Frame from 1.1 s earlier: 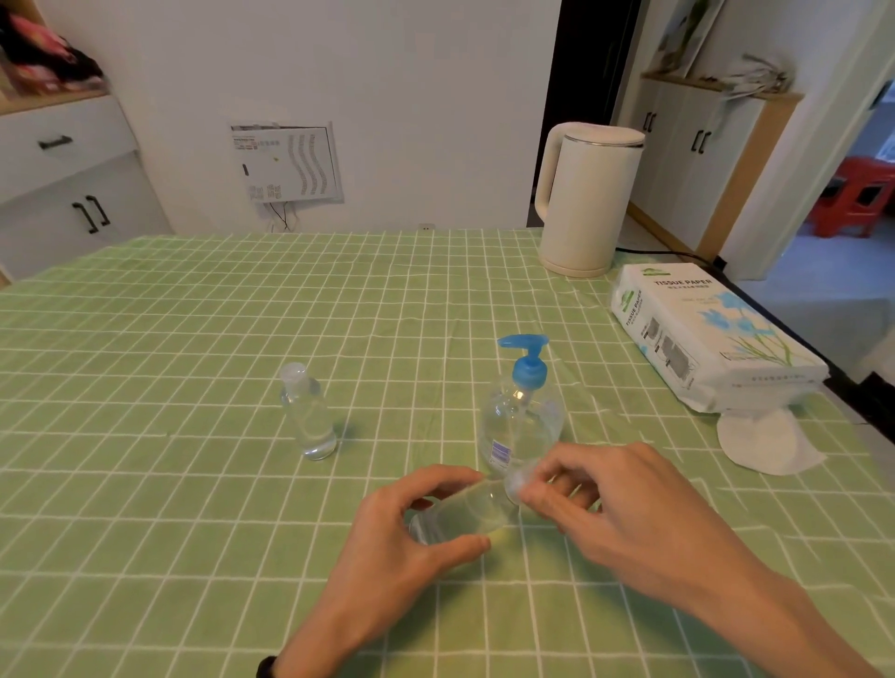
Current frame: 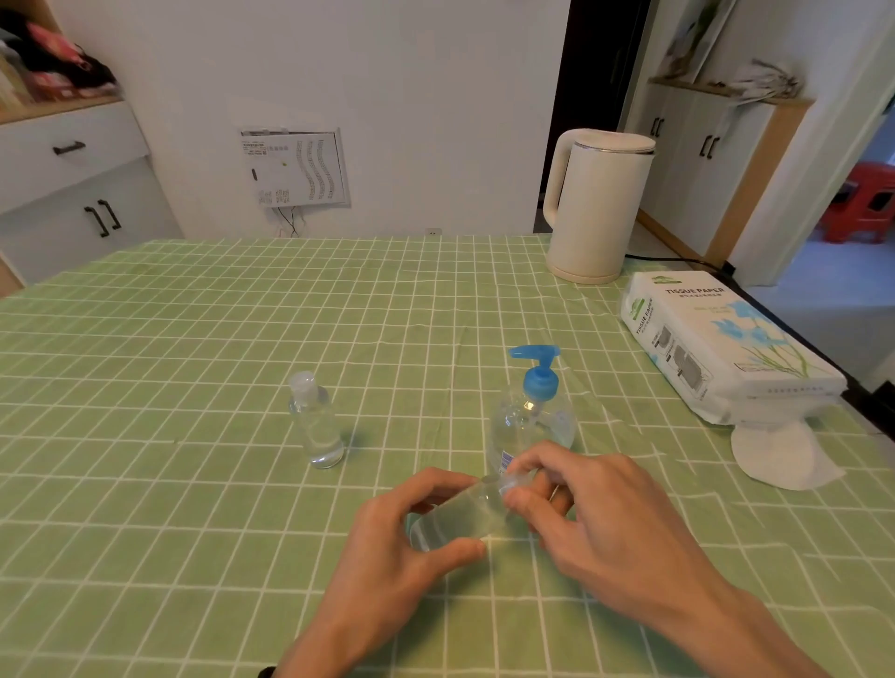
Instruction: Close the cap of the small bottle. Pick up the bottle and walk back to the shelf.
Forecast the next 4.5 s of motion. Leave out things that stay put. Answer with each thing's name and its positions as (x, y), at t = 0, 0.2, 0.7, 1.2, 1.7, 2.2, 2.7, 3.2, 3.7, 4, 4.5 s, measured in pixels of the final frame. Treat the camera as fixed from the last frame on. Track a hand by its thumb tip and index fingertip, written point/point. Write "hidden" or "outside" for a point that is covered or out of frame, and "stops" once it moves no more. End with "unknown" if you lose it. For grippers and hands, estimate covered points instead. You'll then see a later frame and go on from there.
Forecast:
small clear capped bottle: (466, 513) (440, 508) (257, 458) (276, 446) (265, 479) outside outside hidden hidden hidden hidden
small clear capped bottle: (317, 421) (317, 421) (317, 421) (312, 418) (308, 457) outside outside hidden hidden hidden hidden
clear bottle with blue pump: (533, 425) (533, 425) (533, 425) (528, 423) (505, 432) (277, 542) outside outside hidden hidden hidden
left hand: (488, 550)/(484, 488) (459, 545)/(447, 482) (283, 491)/(258, 437) (333, 451)/(326, 397) (332, 482)/(312, 436) outside/(57, 641) outside unknown
right hand: (503, 487)/(511, 485) (508, 483)/(494, 459) (528, 481)/(577, 403) (490, 478)/(542, 386) (476, 498)/(508, 406) (277, 610)/(272, 504) outside unknown

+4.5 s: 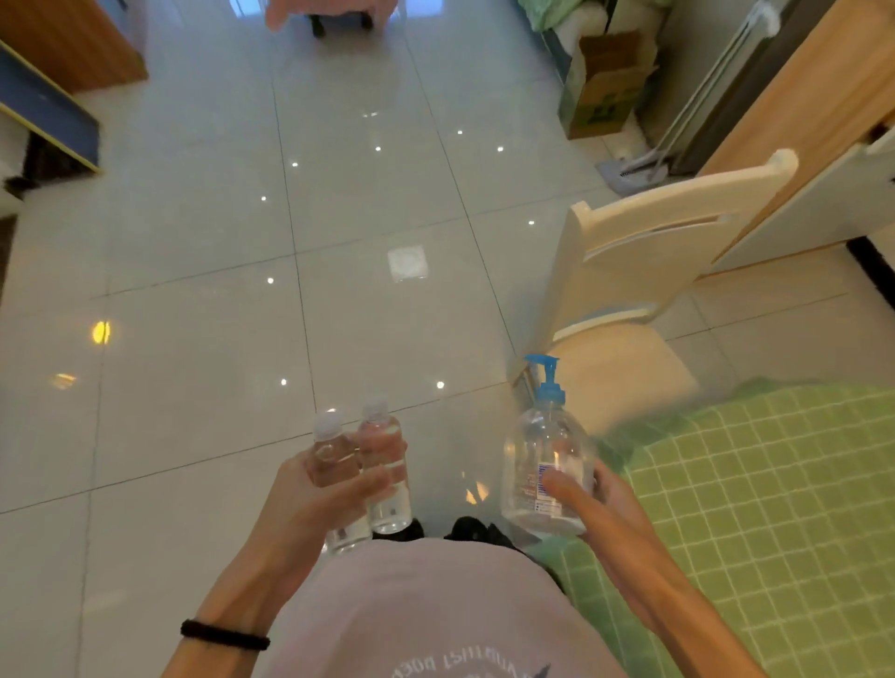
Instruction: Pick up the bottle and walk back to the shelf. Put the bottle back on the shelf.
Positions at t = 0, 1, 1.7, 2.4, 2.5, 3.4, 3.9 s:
small clear capped bottle: (338, 482) (377, 97) (564, 9) outside outside outside outside
small clear capped bottle: (383, 470) (407, 104) (586, 27) outside outside outside outside
clear bottle with blue pump: (547, 460) (479, 126) (647, 55) outside outside outside outside
left hand: (396, 482)/(389, 445) (410, 92)/(417, 108) (587, 26)/(591, 34) outside outside outside outside
right hand: (543, 480)/(537, 445) (462, 110)/(486, 125) (645, 26)/(652, 59) outside outside outside outside

